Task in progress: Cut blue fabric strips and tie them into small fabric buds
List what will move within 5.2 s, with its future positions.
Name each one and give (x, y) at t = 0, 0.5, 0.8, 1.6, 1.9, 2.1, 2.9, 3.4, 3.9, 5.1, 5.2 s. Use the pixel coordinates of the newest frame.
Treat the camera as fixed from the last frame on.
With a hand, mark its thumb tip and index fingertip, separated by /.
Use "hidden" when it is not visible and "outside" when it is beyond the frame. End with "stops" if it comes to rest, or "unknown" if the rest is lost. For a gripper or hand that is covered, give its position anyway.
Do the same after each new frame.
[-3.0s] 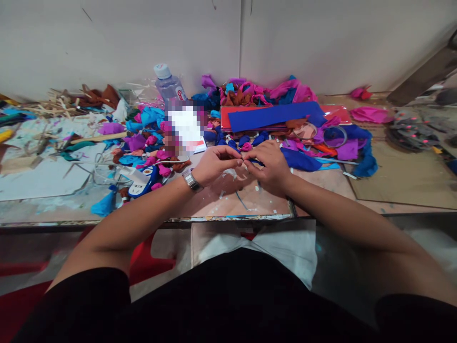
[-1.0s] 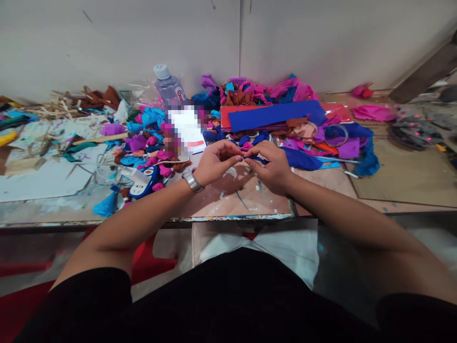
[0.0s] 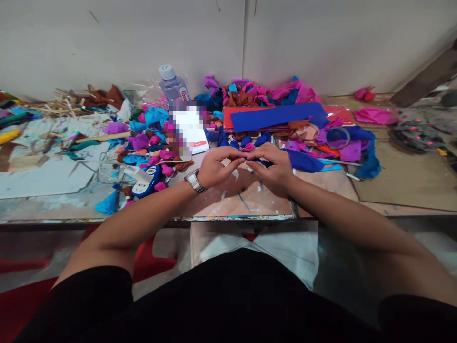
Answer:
left hand: (278, 157)/(279, 155) (279, 159)/(279, 157) (280, 160)/(281, 156) (280, 162)/(281, 157) (278, 159)/(280, 156) (277, 157)/(280, 154) (279, 160)/(284, 155) (281, 165)/(289, 146) (278, 159)/(283, 146) (280, 158)/(277, 157) (280, 158)/(278, 157)
right hand: (277, 161)/(278, 159) (278, 158)/(280, 158) (279, 157)/(282, 156) (278, 158)/(282, 155) (277, 159)/(283, 158) (278, 159)/(282, 158) (278, 157)/(282, 156) (282, 153)/(283, 151) (281, 154)/(283, 155) (276, 163)/(279, 158) (275, 163)/(279, 158)

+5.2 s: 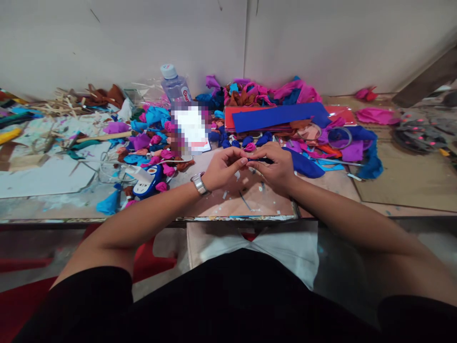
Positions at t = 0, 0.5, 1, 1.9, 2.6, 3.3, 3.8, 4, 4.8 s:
right hand: (277, 164)/(280, 159) (278, 161)/(281, 159) (278, 159)/(284, 155) (279, 154)/(283, 154) stops

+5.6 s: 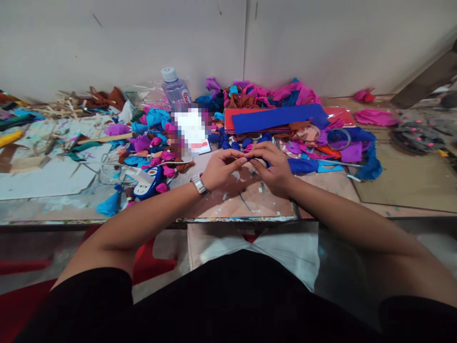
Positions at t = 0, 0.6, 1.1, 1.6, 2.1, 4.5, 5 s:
dark blue fabric strip: (296, 165) (296, 166) (297, 166) (297, 167) (297, 167) (284, 166) (270, 158)
left hand: (281, 157)/(278, 157) (281, 158)/(279, 157) (281, 159)/(277, 158) (279, 157)/(276, 158) (281, 161)/(279, 155) (278, 154)/(279, 150) (275, 149)/(273, 144)

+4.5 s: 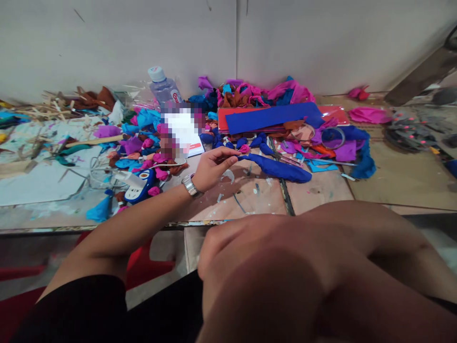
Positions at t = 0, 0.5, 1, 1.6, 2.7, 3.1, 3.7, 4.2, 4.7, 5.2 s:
dark blue fabric strip: (277, 168) (263, 159) (264, 163) (262, 164) (256, 163) (254, 163) (259, 161) (262, 162) stops

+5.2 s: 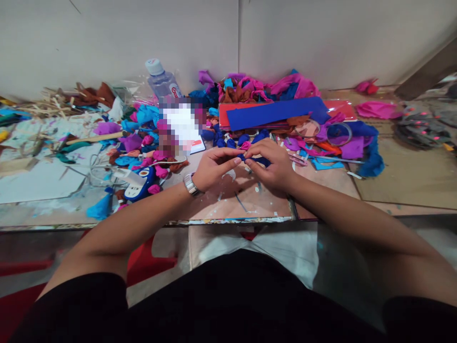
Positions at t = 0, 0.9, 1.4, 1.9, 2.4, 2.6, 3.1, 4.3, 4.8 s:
dark blue fabric strip: (261, 162) (257, 162) (243, 159) (246, 160) (244, 160) (244, 160) (250, 161) (242, 159) (244, 158)
left hand: (275, 158)/(275, 149) (276, 163)/(282, 151) (273, 159)/(279, 150) (275, 163)/(284, 156) (273, 163)/(284, 159) (273, 164)/(285, 150) (273, 162)/(280, 142) (273, 158)/(275, 151) (274, 158)/(277, 151)

